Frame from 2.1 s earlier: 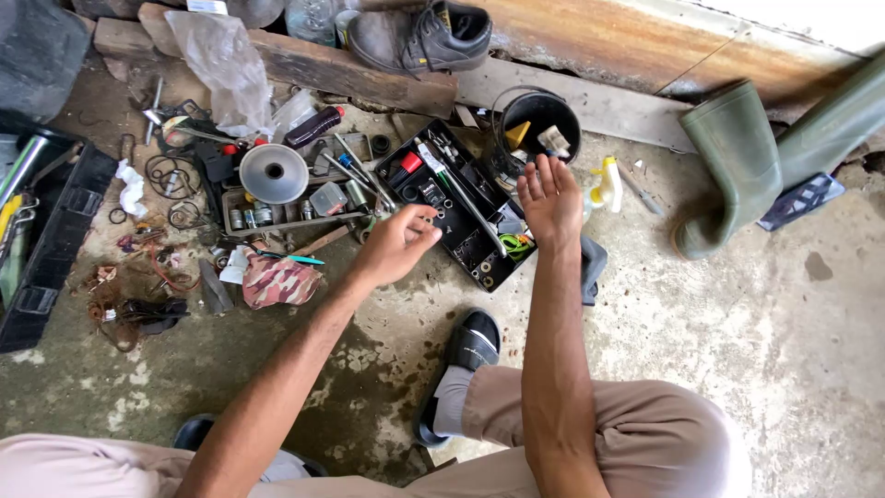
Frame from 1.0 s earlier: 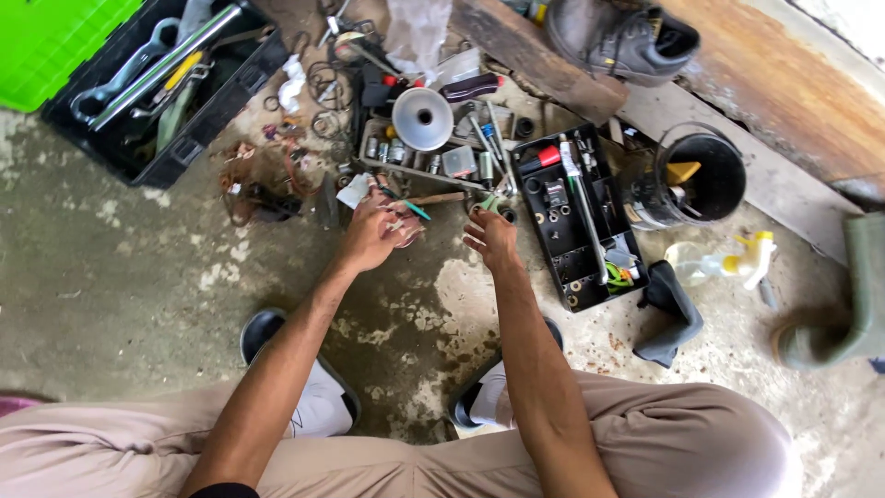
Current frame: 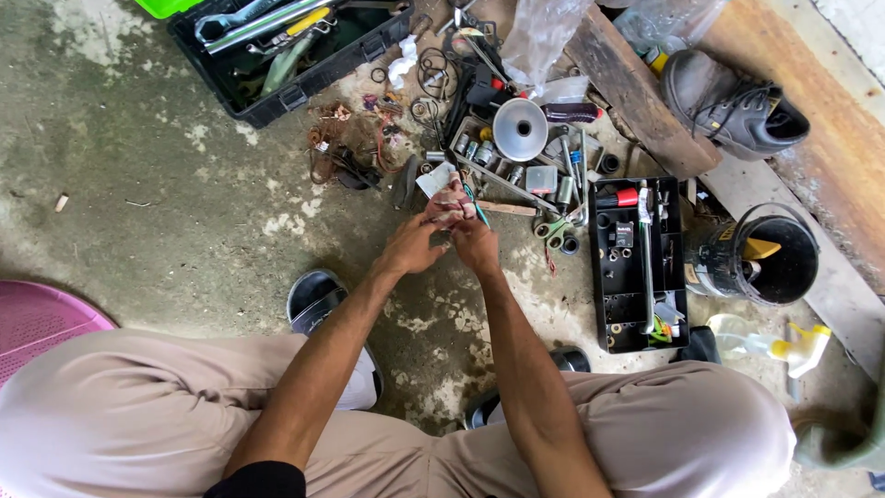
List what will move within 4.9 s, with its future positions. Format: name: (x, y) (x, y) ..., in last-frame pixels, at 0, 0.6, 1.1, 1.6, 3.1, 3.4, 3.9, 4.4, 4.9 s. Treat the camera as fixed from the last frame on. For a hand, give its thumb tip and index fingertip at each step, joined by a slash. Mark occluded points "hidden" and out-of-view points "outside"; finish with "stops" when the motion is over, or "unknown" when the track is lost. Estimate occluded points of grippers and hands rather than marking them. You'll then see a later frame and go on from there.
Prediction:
pink camouflage cloth: (449, 208) (458, 242) (469, 261) (520, 279) (528, 293) (528, 293) (528, 293) (528, 293) (510, 282)
flat wooden stick with black tied end: (506, 209) (506, 209) (506, 209) (512, 219) (666, 221) (639, 196) (581, 191) (519, 186) (510, 224)
teal-handled tool: (478, 210) (473, 219) (471, 204) hidden (478, 269) stops
left hand: (447, 249)/(442, 229) (462, 252)/(456, 216) (473, 253)/(469, 240) (505, 235)/(506, 219) (633, 245)/(639, 220) (610, 233)/(608, 198) (576, 225)/(567, 186) (515, 208)/(510, 202) (515, 248)/(496, 247)
right hand: (454, 231)/(453, 228) (448, 240)/(457, 221) (457, 232)/(460, 239) (540, 278)/(540, 286) (675, 222)/(672, 205) (651, 195)/(639, 182) (603, 190)/(599, 185) (555, 212)/(555, 204) (529, 295)/(549, 260)

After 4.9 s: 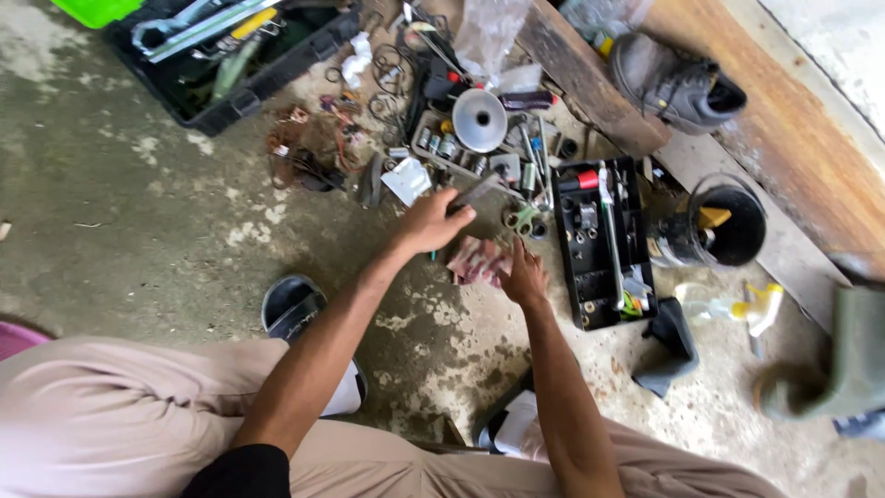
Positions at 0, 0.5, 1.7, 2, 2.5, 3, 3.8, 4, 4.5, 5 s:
pink camouflage cloth: (478, 261) (520, 212) (579, 177) (543, 186) (544, 198) (601, 192) (661, 241) (663, 242) (634, 239) (616, 250)
flat wooden stick with black tied end: (467, 196) (491, 170) (562, 155) (545, 130) (550, 151) (588, 195) (649, 253) (648, 245) (635, 204) (629, 222)
left hand: (475, 220)/(458, 222) (484, 182)/(492, 176) (529, 181)/(545, 142) (501, 163)/(517, 125) (533, 183)/(542, 129) (563, 203)/(576, 148) (621, 225)/(634, 199) (614, 213)/(627, 188) (601, 184)/(597, 158) (607, 213)/(606, 191)
right hand: (498, 272)/(515, 237) (538, 185)/(529, 181) (573, 169)/(606, 133) (536, 190)/(531, 164) (531, 191)/(548, 150) (568, 186)/(597, 154) (622, 224)/(644, 201) (621, 229)/(641, 204) (593, 230)/(614, 207) (589, 241)/(608, 223)

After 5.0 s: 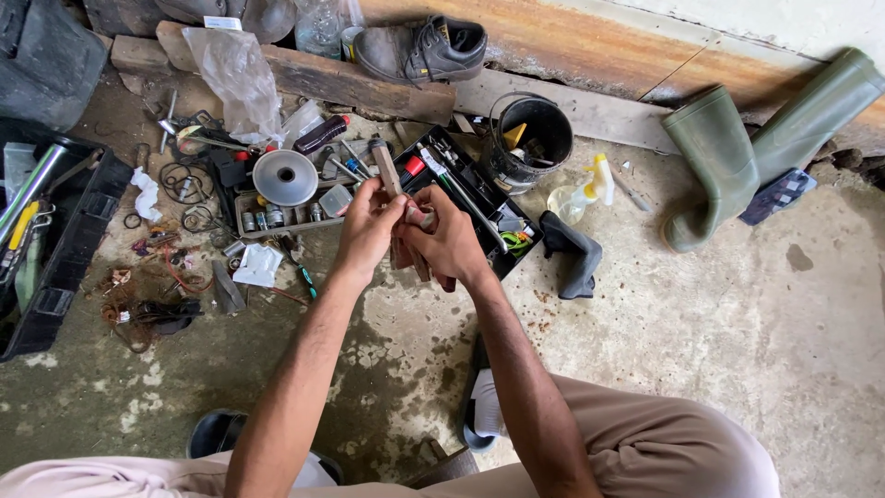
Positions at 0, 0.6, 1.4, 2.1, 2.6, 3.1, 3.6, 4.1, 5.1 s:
pink camouflage cloth: (418, 228) (408, 238) (429, 257) (441, 287) (421, 273) (409, 271) (399, 285) (426, 236) (470, 222)
flat wooden stick with black tied end: (398, 205) (353, 176) (370, 219) (310, 251) (273, 263) (269, 264) (251, 278) (282, 246) (425, 207)
black tool tray with tools: (467, 202) (467, 202) (467, 202) (467, 202) (456, 208) (444, 219) (432, 235) (426, 244) (426, 244)
grey tray of sockets: (300, 208) (300, 208) (300, 208) (300, 208) (307, 216) (308, 219) (288, 231) (262, 235) (262, 235)
left hand: (400, 200)/(392, 182) (356, 171)/(337, 162) (375, 203)/(380, 196) (320, 250)/(311, 237) (296, 242)/(281, 237) (294, 243)/(280, 237) (273, 261)/(259, 249) (302, 244)/(295, 238) (441, 210)/(433, 203)
right hand: (402, 232)/(410, 207) (399, 235)/(400, 212) (405, 237)/(418, 204) (433, 266)/(432, 250) (412, 248)/(413, 232) (400, 243)/(410, 218) (388, 257)/(393, 231) (446, 198)/(454, 203) (500, 193)/(493, 212)

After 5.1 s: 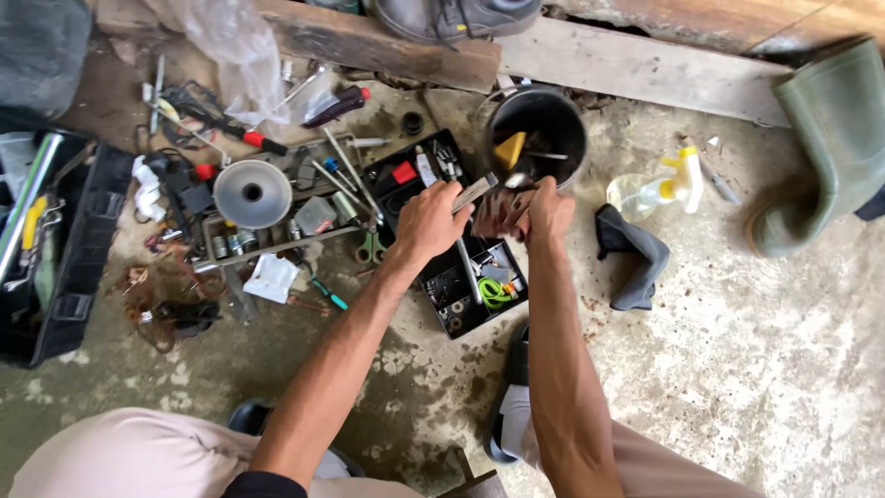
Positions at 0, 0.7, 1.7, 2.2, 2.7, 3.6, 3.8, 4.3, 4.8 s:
pink camouflage cloth: (503, 214) (489, 223) (628, 282) (659, 353) (568, 257) (191, 4) (176, 43) outside (221, 66)
flat wooden stick with black tied end: (449, 206) (449, 211) (592, 281) (592, 334) (523, 231) outside outside outside outside
left hand: (468, 211)/(459, 201) (455, 220)/(459, 216) (608, 311)/(611, 290) (585, 337)/(596, 313) (511, 271)/(511, 241) outside outside outside unknown
right hand: (542, 182)/(531, 202) (521, 166)/(505, 161) (643, 246)/(648, 227) (672, 310)/(650, 296) (553, 205)/(564, 195) outside outside unknown

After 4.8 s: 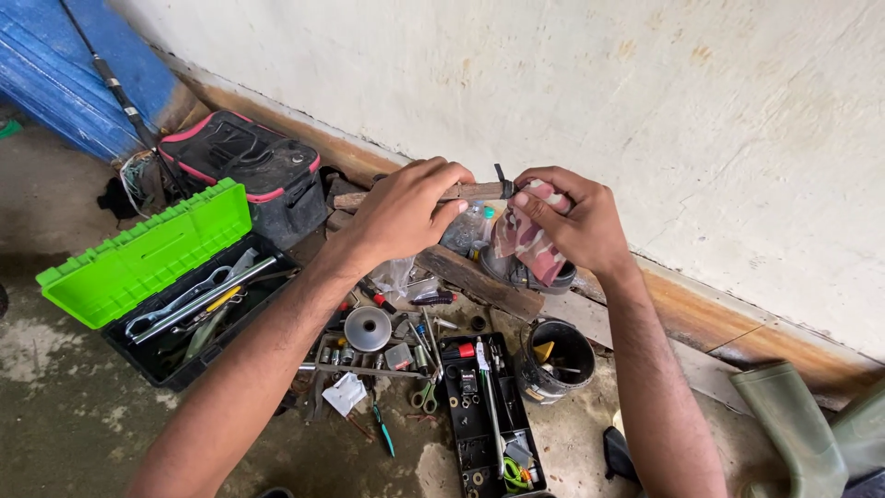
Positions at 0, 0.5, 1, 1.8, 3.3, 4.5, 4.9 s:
pink camouflage cloth: (530, 231) (502, 244) (491, 253) (498, 247) (508, 250) (503, 269) (505, 271)
flat wooden stick with black tied end: (426, 196) (389, 198) (376, 208) (385, 207) (408, 196) (435, 225) (433, 228)
left hand: (461, 200)/(468, 182) (430, 208)/(443, 186) (416, 217)/(430, 197) (430, 207)/(450, 180) (418, 203)/(435, 188) (464, 194)/(458, 242) (459, 202)/(450, 244)
right hand: (513, 198)/(512, 183) (488, 210)/(481, 200) (480, 222)/(472, 209) (484, 215)/(477, 192) (499, 211)/(482, 194) (478, 216)/(476, 217) (480, 218)/(476, 218)

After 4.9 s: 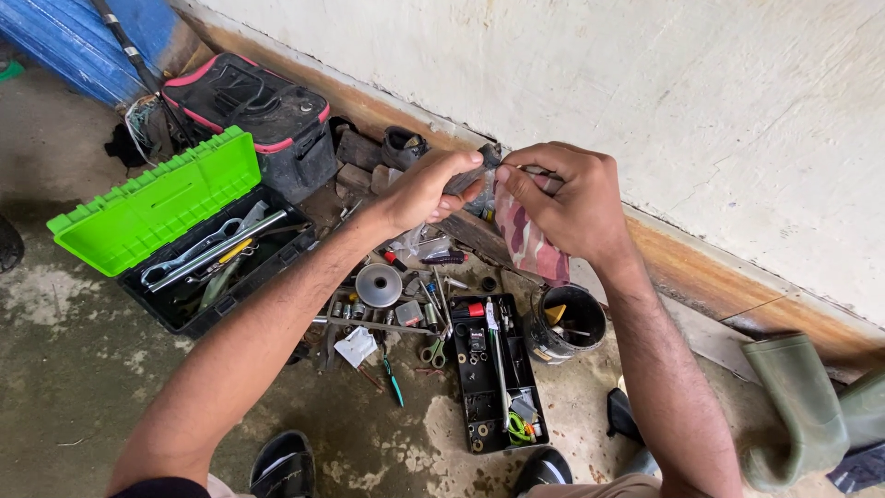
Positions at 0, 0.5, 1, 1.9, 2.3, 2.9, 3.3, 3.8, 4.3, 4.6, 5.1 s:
pink camouflage cloth: (530, 228) (528, 228) (524, 230) (505, 192) (463, 190) (453, 221) (516, 248) (623, 316) (665, 343) (660, 344) (607, 304)
flat wooden stick with black tied end: (454, 180) (449, 169) (443, 164) (444, 169) (454, 149) (412, 155) (487, 175) (584, 245) (614, 295) (614, 289) (560, 248)
left hand: (482, 152)/(470, 198) (479, 163)/(473, 191) (473, 169)/(462, 188) (461, 176)/(453, 173) (467, 151)/(465, 161) (400, 120)/(404, 116) (479, 145)/(484, 145) (571, 222)/(570, 206) (575, 296)/(591, 275) (590, 277)/(580, 263) (549, 222)/(523, 244)
right hand: (505, 170)/(501, 170) (505, 171)/(500, 169) (492, 178)/(488, 171) (515, 172)/(512, 153) (464, 176)/(479, 154) (446, 208)/(448, 184) (505, 240)/(517, 233) (604, 307)/(606, 302) (670, 333)/(648, 324) (662, 322)/(642, 316) (613, 291)/(599, 284)

